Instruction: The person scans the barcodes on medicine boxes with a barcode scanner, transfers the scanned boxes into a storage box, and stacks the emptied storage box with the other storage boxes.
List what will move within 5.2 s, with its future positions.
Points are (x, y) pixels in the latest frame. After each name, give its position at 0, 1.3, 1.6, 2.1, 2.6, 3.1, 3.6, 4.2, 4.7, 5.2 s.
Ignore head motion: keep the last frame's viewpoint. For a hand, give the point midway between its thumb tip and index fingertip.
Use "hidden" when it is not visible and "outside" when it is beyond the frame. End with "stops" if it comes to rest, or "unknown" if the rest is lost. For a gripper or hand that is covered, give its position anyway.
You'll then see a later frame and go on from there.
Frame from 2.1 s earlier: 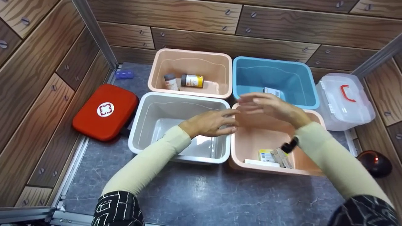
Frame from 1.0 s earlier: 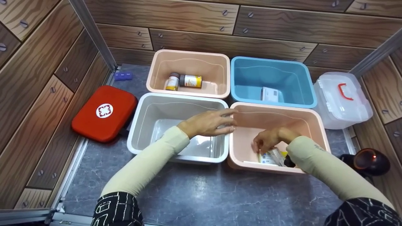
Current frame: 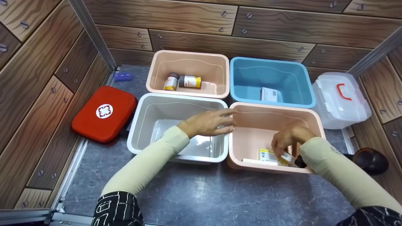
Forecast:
white and blue medicine box: (288, 158) (286, 111) (288, 109) (292, 107) (294, 107) (322, 107) (352, 114) (353, 141) (345, 147) (368, 125)
right hand: (282, 158) (286, 116) (286, 112) (293, 108) (300, 102) (329, 99) (357, 113) (360, 141) (353, 148) (373, 125)

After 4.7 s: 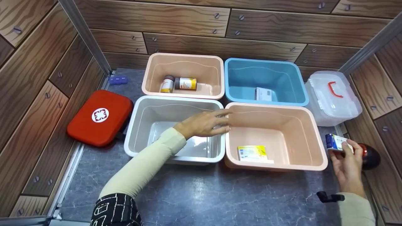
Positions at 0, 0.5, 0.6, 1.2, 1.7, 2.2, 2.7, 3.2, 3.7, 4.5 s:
white and blue medicine box: (338, 143) (359, 120) (358, 111) (297, 83) (258, 82) (235, 91) stops
yellow and white medicine box: (252, 153) (252, 153) (252, 153) (252, 153) (252, 153) (252, 153) (252, 153) (252, 153) (251, 153) (268, 114)
right hand: (347, 144) (364, 120) (363, 112) (301, 84) (264, 83) (254, 81) (261, 114) (260, 152) (262, 151) (273, 115)

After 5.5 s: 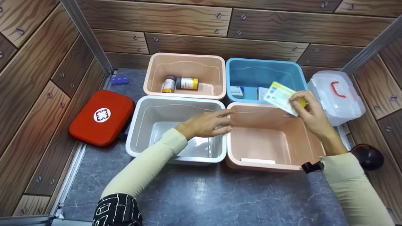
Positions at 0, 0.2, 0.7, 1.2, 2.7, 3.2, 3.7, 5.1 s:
yellow and white medicine box: (285, 99) (299, 96) (332, 103) (339, 112) (324, 119) (324, 118) (337, 128) (327, 82)
right hand: (295, 104) (306, 102) (338, 106) (344, 115) (329, 124) (328, 123) (340, 132) (333, 88)

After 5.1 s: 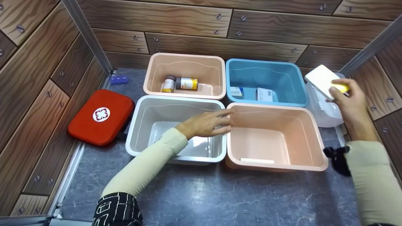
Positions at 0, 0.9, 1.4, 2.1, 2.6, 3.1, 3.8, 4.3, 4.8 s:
yellow and white medicine box: (326, 82) (229, 65) (210, 72) (241, 76) (242, 82) stops
green and white medicine box: (257, 161) (257, 161) (257, 161) (257, 161) (257, 161) (257, 161) (257, 161) (257, 161) (249, 160)
left hand: (236, 131) (237, 130) (237, 130) (237, 130) (237, 130) (237, 130) (237, 127) (237, 119) (235, 118)
right hand: (331, 89) (241, 71) (224, 77) (252, 81) (282, 90) (320, 134) (303, 139) (268, 165) (254, 163)

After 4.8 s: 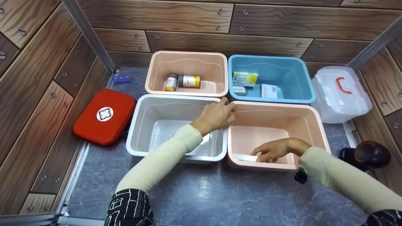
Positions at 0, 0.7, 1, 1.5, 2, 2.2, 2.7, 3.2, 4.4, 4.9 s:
green and white medicine box: (252, 158) (261, 129) (281, 112) (301, 111) (317, 113) (315, 113) (309, 119) (309, 118) (346, 139) (342, 143)
right hand: (258, 161) (274, 130) (293, 122) (312, 119) (316, 118) (314, 118) (319, 118) (319, 119) (354, 143) (351, 148)

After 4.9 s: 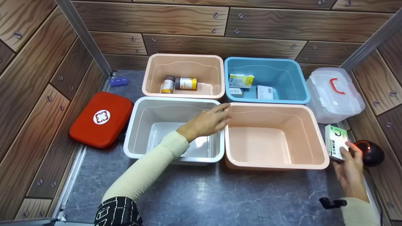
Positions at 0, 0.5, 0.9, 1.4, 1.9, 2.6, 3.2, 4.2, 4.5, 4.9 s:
green and white medicine box: (337, 143) (330, 144) (333, 131) (336, 79) (282, 72) (273, 86) (273, 86) (273, 86) (273, 86) hidden
peach plastic storage box: (276, 136) (276, 136) (276, 136) (276, 136) (276, 136) (276, 136) (276, 136) (280, 134) (291, 121) (279, 105)
left hand: (235, 121) (235, 121) (235, 121) (235, 122) (235, 121) (234, 121) (234, 121) (238, 114) (242, 97) (222, 77)
right hand: (345, 148) (336, 146) (340, 133) (345, 83) (291, 76) (286, 85) (337, 121) (335, 149) (355, 135) (350, 118)

